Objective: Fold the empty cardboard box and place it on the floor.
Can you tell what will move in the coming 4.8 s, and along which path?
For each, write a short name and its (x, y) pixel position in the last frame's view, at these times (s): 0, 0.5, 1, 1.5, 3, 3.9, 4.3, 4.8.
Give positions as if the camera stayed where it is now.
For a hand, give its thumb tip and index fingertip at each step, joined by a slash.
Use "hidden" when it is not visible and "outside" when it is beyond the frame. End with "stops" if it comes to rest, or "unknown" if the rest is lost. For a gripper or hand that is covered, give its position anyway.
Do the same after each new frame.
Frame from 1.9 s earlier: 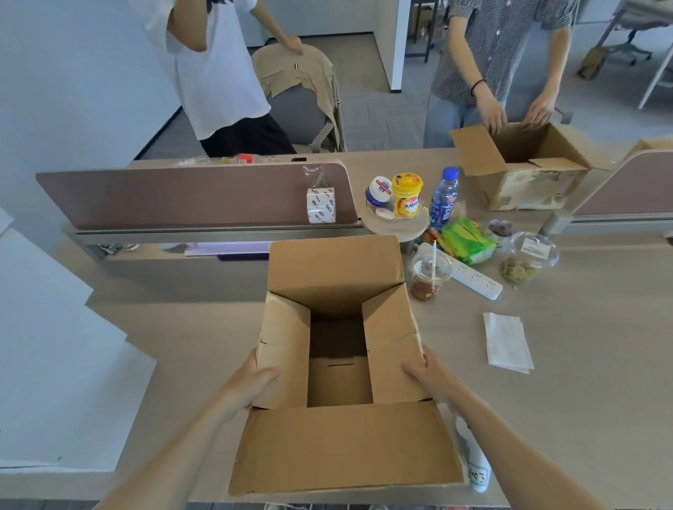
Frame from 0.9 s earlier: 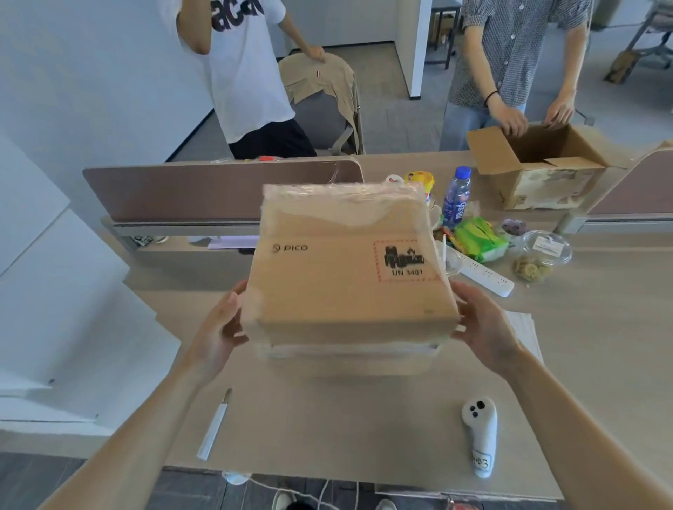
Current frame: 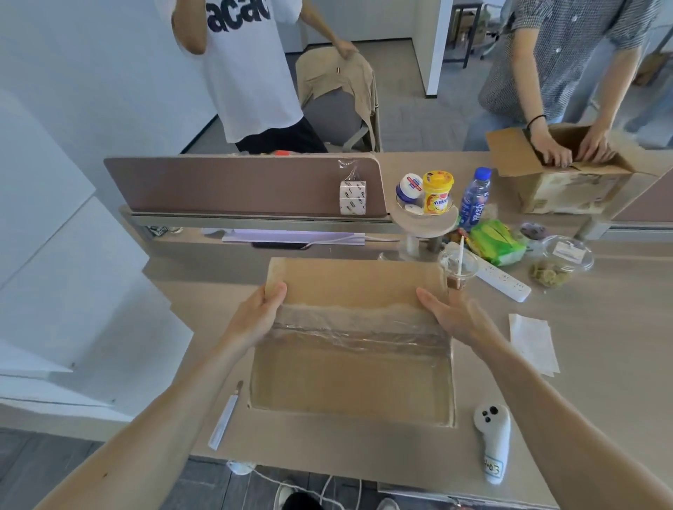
brown cardboard box: (354, 342) (352, 343) (345, 363) (345, 357) stops
slim utility knife: (225, 417) (225, 417) (225, 417) (225, 417) (249, 333) (286, 326) (286, 342) (283, 341)
left hand: (282, 281)/(283, 289) (287, 299)/(287, 302) (284, 306)/(281, 322) (276, 318)/(282, 329) (262, 321)/(265, 330) (280, 364)/(284, 321) stops
right hand: (418, 284)/(424, 294) (412, 307)/(416, 303) (401, 315)/(419, 343) (404, 321)/(419, 302) (257, 314)/(269, 337) (296, 332)/(297, 334) (293, 346)/(292, 348) (289, 339)/(294, 343)

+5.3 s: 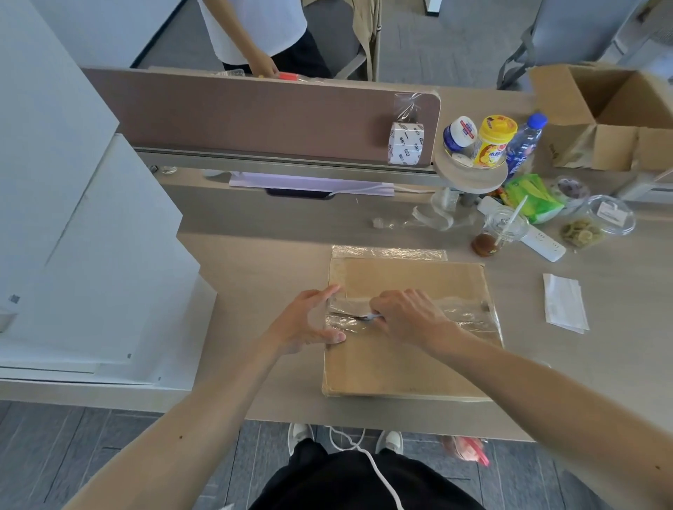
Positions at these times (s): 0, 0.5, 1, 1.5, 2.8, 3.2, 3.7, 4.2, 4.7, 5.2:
brown cardboard box: (408, 326) (415, 328) (418, 329) (421, 326) (439, 334) (447, 339) (444, 339) (453, 338) (442, 337) (440, 337)
slim utility knife: (367, 317) (456, 321) (460, 322) (467, 324) (569, 332) (557, 328) (556, 324) (550, 325) (553, 335) (562, 348)
left hand: (342, 336)/(338, 286) (347, 339)/(341, 287) (439, 346)/(420, 284) (452, 343)/(430, 280) (471, 330)/(431, 288) (470, 330)/(477, 285) (459, 328)/(476, 274) (490, 339)/(477, 273) (466, 332)/(474, 272) (465, 330)/(473, 272)
right hand: (378, 310)/(380, 315) (456, 312)/(453, 317) (461, 308)/(451, 310) (456, 316)/(460, 313) (546, 325)/(549, 334) (531, 334)/(537, 347) (527, 334)/(547, 340) (522, 333)/(539, 343) (525, 339)/(549, 349) (536, 355)/(558, 364)

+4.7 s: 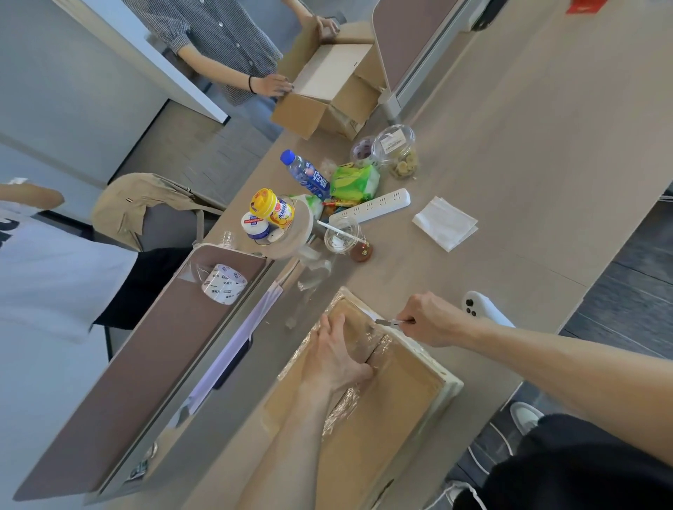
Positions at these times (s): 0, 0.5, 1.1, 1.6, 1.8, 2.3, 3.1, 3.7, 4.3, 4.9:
brown cardboard box: (357, 400) (357, 400) (356, 404) (356, 406) (356, 408) (349, 413) (304, 463) (334, 424) stops
slim utility knife: (397, 323) (406, 330) (415, 340) (426, 349) (430, 353) (396, 349) (281, 458) (269, 479) (273, 480) (272, 491)
left hand: (371, 371)/(340, 314) (370, 369)/(340, 315) (370, 369)/(339, 313) (369, 370)/(339, 315) (368, 371)/(340, 315) (344, 371)/(328, 351) (258, 451)/(276, 450) (269, 484)/(284, 495) (271, 488)/(285, 508) (273, 490)/outside
right hand: (412, 322)/(423, 319) (426, 329)/(434, 328) (436, 336)/(445, 336) (447, 348)/(459, 349) (451, 351)/(463, 350) (390, 352)/(422, 362) (269, 446)/(282, 477) (315, 433)/(301, 395) stops

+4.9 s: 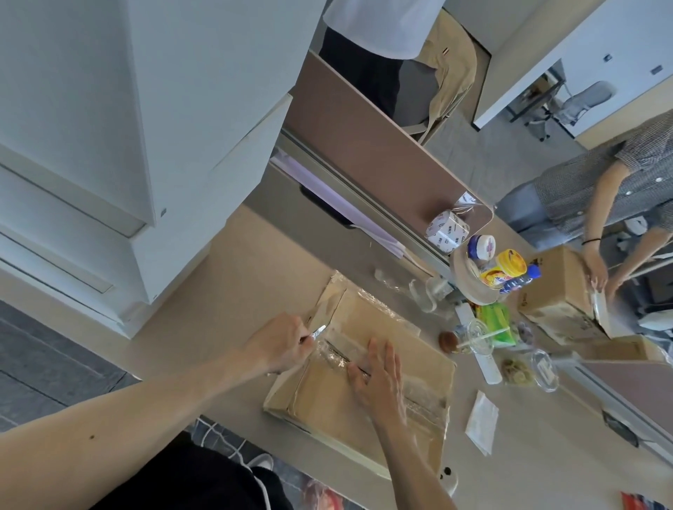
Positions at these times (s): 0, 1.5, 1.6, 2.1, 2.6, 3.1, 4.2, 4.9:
brown cardboard box: (365, 379) (370, 383) (369, 384) (372, 381) (374, 383) (377, 381) (379, 390) (384, 392)
slim utility knife: (313, 335) (304, 357) (304, 358) (299, 368) (244, 356) (223, 373) (223, 382) (223, 382)
left hand: (307, 332)/(287, 347) (300, 354)/(279, 373) (299, 355)/(278, 373) (296, 364)/(274, 388) (262, 336)/(255, 353) (231, 365)/(207, 368) (366, 358)/(395, 314) (369, 357)/(396, 312)
right hand: (352, 362)/(375, 337) (349, 362)/(375, 338) (349, 363)/(375, 339) (349, 363)/(375, 339) (352, 362)/(376, 340) (353, 367)/(378, 343) (361, 405)/(386, 380) (426, 423)/(431, 454)

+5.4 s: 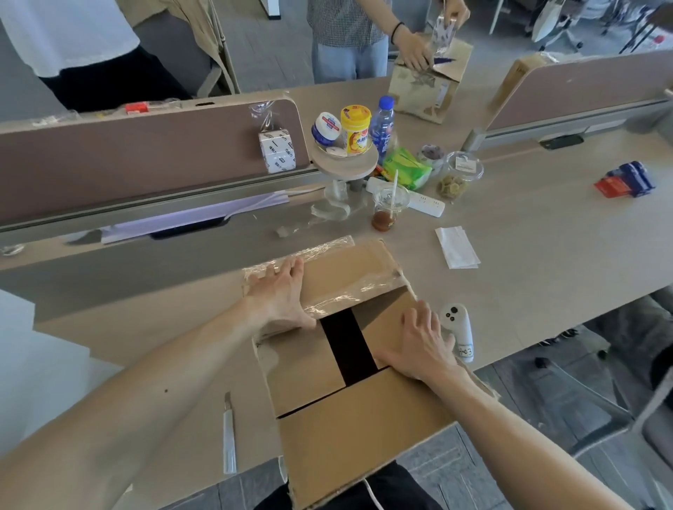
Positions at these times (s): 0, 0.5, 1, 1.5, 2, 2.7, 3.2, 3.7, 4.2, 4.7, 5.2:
brown cardboard box: (349, 352) (344, 345) (344, 331) (348, 330) (353, 321) (348, 302) (345, 305) (338, 302) (336, 300) (328, 275) (328, 302)
left hand: (315, 327)/(300, 258) (307, 282)/(306, 275) (272, 249)/(254, 218) (323, 309)/(286, 253) (274, 294)/(260, 242) (225, 300)/(240, 238) (221, 278)/(207, 237) (218, 278)/(229, 229) (225, 233)/(231, 253) (200, 210)/(210, 229) (202, 229)/(164, 216)
right hand: (372, 352)/(406, 316) (366, 350)/(399, 306) (370, 354)/(385, 292) (383, 328)/(389, 282) (438, 299)/(425, 294) (450, 273)/(447, 272) (445, 282)/(447, 291) (443, 271)/(446, 279) (439, 267)/(438, 275) (433, 238)/(426, 243) (427, 274)/(434, 284)

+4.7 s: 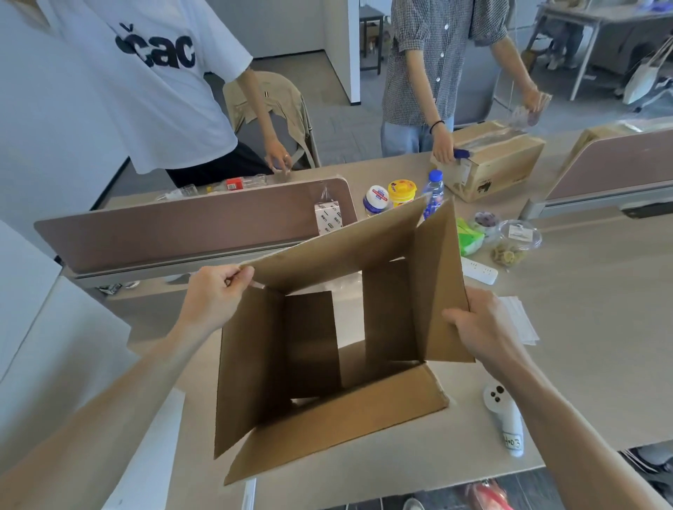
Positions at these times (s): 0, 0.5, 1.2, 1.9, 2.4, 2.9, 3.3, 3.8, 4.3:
brown cardboard box: (345, 331) (345, 357) (335, 333) (344, 336) (348, 342) (355, 342) (349, 341) (336, 328) (330, 320)
left hand: (250, 267)/(256, 282) (253, 281)/(227, 269) (246, 263)/(234, 271) (313, 356)/(325, 341) (328, 349)/(346, 325) (338, 352)/(346, 328) (323, 338)/(322, 331) (344, 309)/(336, 297) (297, 213)/(277, 183)
right hand: (448, 307)/(441, 311) (447, 342)/(450, 353) (438, 328)/(443, 336) (440, 328)/(447, 338) (448, 329)/(462, 331) (461, 331)/(475, 342) (470, 330)/(484, 341) (462, 308)/(480, 317) (450, 295)/(452, 300)

